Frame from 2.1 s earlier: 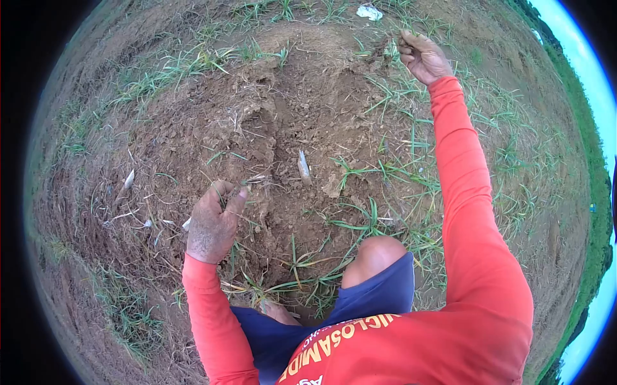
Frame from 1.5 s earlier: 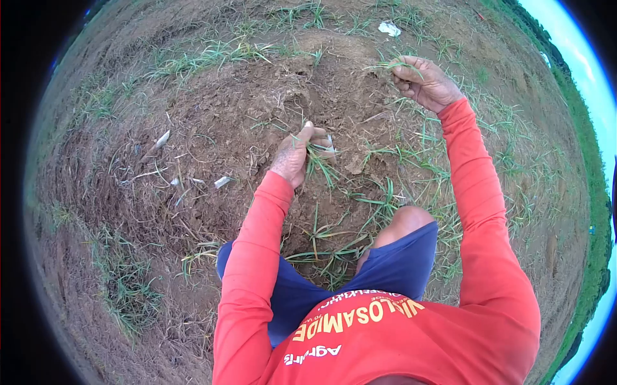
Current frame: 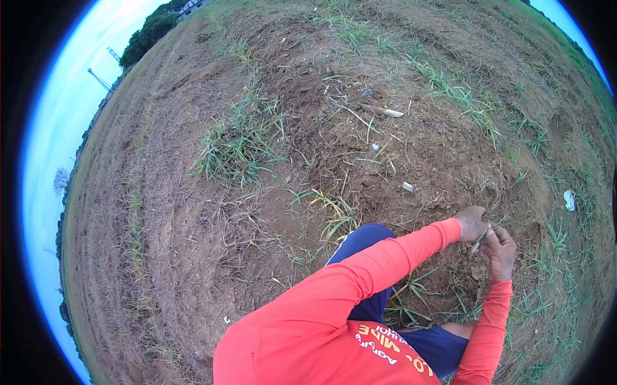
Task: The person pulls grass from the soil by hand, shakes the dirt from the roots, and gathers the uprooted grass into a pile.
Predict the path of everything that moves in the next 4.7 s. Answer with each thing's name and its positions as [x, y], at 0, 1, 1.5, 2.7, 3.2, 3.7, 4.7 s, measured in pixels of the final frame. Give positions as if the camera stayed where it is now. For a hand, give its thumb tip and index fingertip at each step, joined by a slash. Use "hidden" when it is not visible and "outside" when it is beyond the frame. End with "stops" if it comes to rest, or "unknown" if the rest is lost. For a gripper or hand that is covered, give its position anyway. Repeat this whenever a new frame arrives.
small bunch of green grass: [481, 234] [487, 223] [482, 227] [481, 223] [312, 114] hidden hidden
left hand: [489, 228]/[484, 218] [487, 225]/[484, 217] [480, 228]/[472, 220] [484, 226]/[474, 223] [327, 119]/[323, 124] [303, 161]/[301, 163] [463, 240]/[460, 234]
right hand: [491, 231]/[490, 224] [494, 230]/[491, 233] [490, 233]/[488, 228] [488, 235]/[496, 220] [478, 246]/[477, 238] [550, 277]/[551, 271] [505, 316]/[515, 313]

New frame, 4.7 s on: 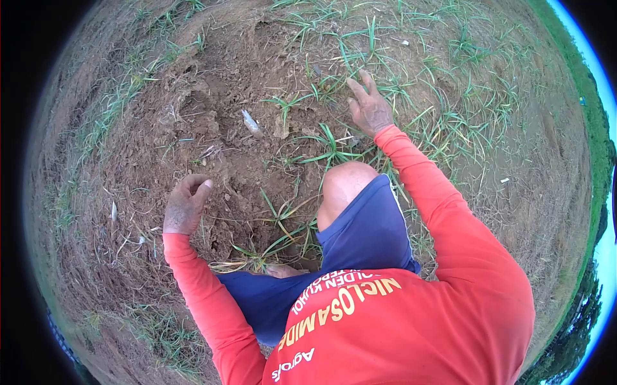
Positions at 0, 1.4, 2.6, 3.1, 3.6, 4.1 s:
bunch of long green grass: hidden hidden [259, 122] [234, 128] [234, 130] [229, 123]
left hand: [209, 184]/[206, 182] [203, 192]/[199, 189] [239, 153]/[238, 158] [225, 156]/[231, 161] [226, 155]/[230, 162] [234, 144]/[244, 152]
right hand: [351, 99]/[353, 83] [361, 89]/[367, 88] [396, 89]/[401, 90] [400, 88]/[404, 89] [434, 75]/[436, 75] [417, 75]/[417, 79]

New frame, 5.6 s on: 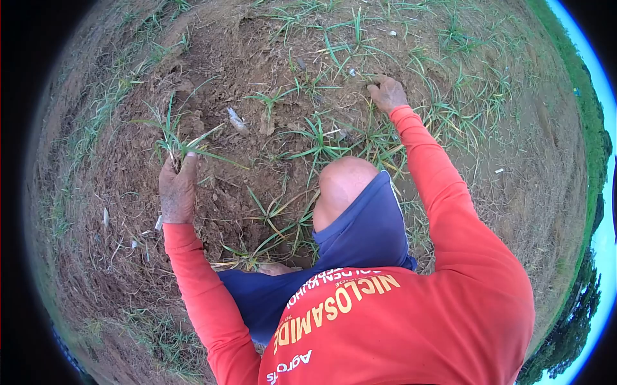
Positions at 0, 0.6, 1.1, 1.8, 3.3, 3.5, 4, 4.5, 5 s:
bunch of long green grass: [174, 142] [183, 144] [224, 125] [216, 128] [192, 135] [196, 131] [192, 129] [216, 111] [156, 145]
left hand: [191, 153]/[193, 150] [202, 154]/[201, 150] [244, 139]/[247, 144] [232, 135]/[234, 136] [208, 144]/[209, 143] [213, 141]/[213, 143] [212, 136]/[214, 148] [235, 116]/[239, 109] [175, 136]/[180, 138]
right hand: [367, 87]/[370, 82] [389, 76]/[393, 83] [375, 75]/[379, 85] [353, 49]/[356, 46] [372, 48]/[377, 51] [380, 37]/[385, 41] [391, 42]/[401, 43] [314, 40]/[304, 46] [286, 63]/[284, 49]

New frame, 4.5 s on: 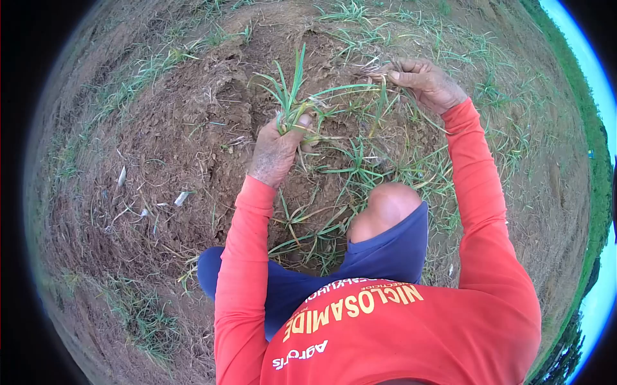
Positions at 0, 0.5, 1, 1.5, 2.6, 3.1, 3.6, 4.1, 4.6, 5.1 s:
bunch of long green grass: [289, 108] [215, 120] [203, 129] [213, 129] [240, 128] [237, 128] [230, 131] [240, 128] [294, 144] [242, 131]
left hand: [308, 118]/[308, 113] [238, 118]/[240, 122] [220, 125]/[225, 124] [230, 130]/[234, 129] [261, 133]/[259, 129] [258, 134]/[253, 126] [253, 134]/[249, 128] [262, 129]/[261, 128] [300, 159]/[304, 151] [264, 140]/[264, 143]
right hand: [391, 75]/[379, 77] [350, 85]/[351, 71] [334, 105]/[339, 103] [376, 67]/[384, 70] [357, 123]/[355, 103] [359, 117]/[361, 111] [360, 116]/[361, 112] [383, 90]/[383, 88] [324, 125]/[327, 119] [347, 100]/[351, 100]

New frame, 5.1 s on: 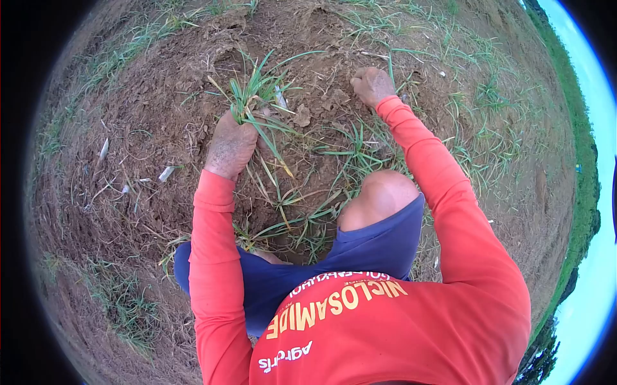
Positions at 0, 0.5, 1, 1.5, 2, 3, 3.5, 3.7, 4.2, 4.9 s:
bunch of long green grass: [246, 99] [238, 96] [246, 94] [214, 94] [122, 118] [147, 104] [227, 82] [271, 89] [197, 121] [198, 126]
left hand: [270, 110]/[268, 114] [259, 100]/[258, 102] [270, 99]/[269, 98] [242, 105]/[233, 105] [139, 121]/[143, 119] [166, 103]/[169, 102] [260, 94]/[253, 93] [289, 107]/[277, 103] [179, 92]/[177, 90] [174, 94]/[174, 95]
right hand: [354, 81]/[357, 82] [393, 56]/[392, 62] [364, 85]/[363, 85] [362, 150]/[364, 141] [355, 149]/[363, 150] [405, 98]/[407, 106] [361, 87]/[375, 90] [290, 101]/[293, 91] [310, 155]/[313, 151] [316, 149]/[319, 145]

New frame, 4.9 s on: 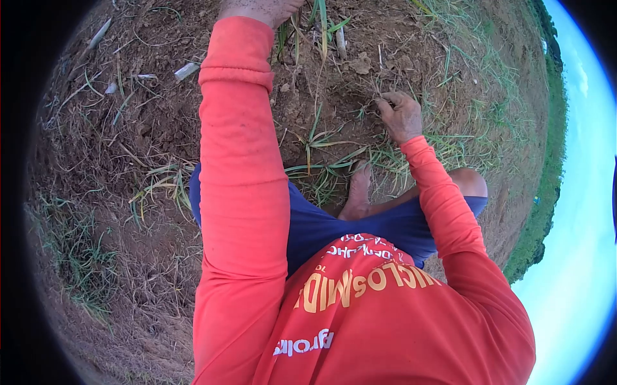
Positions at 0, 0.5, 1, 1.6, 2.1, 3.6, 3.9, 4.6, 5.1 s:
bunch of long green grass: [316, 17] [323, 5] [393, 7] outside outside [260, 31] [267, 34] [265, 35] [247, 33]
left hand: outside outside [400, 39]/[387, 30] [375, 24]/[352, 18] [375, 13]/[352, 7] outside outside outside outside
right hand: [382, 102]/[384, 99] [455, 73]/[453, 73] [427, 42]/[419, 32] [408, 278]/[406, 278] [406, 289]/[402, 286] [319, 117]/[323, 114] [332, 113]/[333, 113] [344, 88]/[344, 88] [341, 81]/[339, 83]

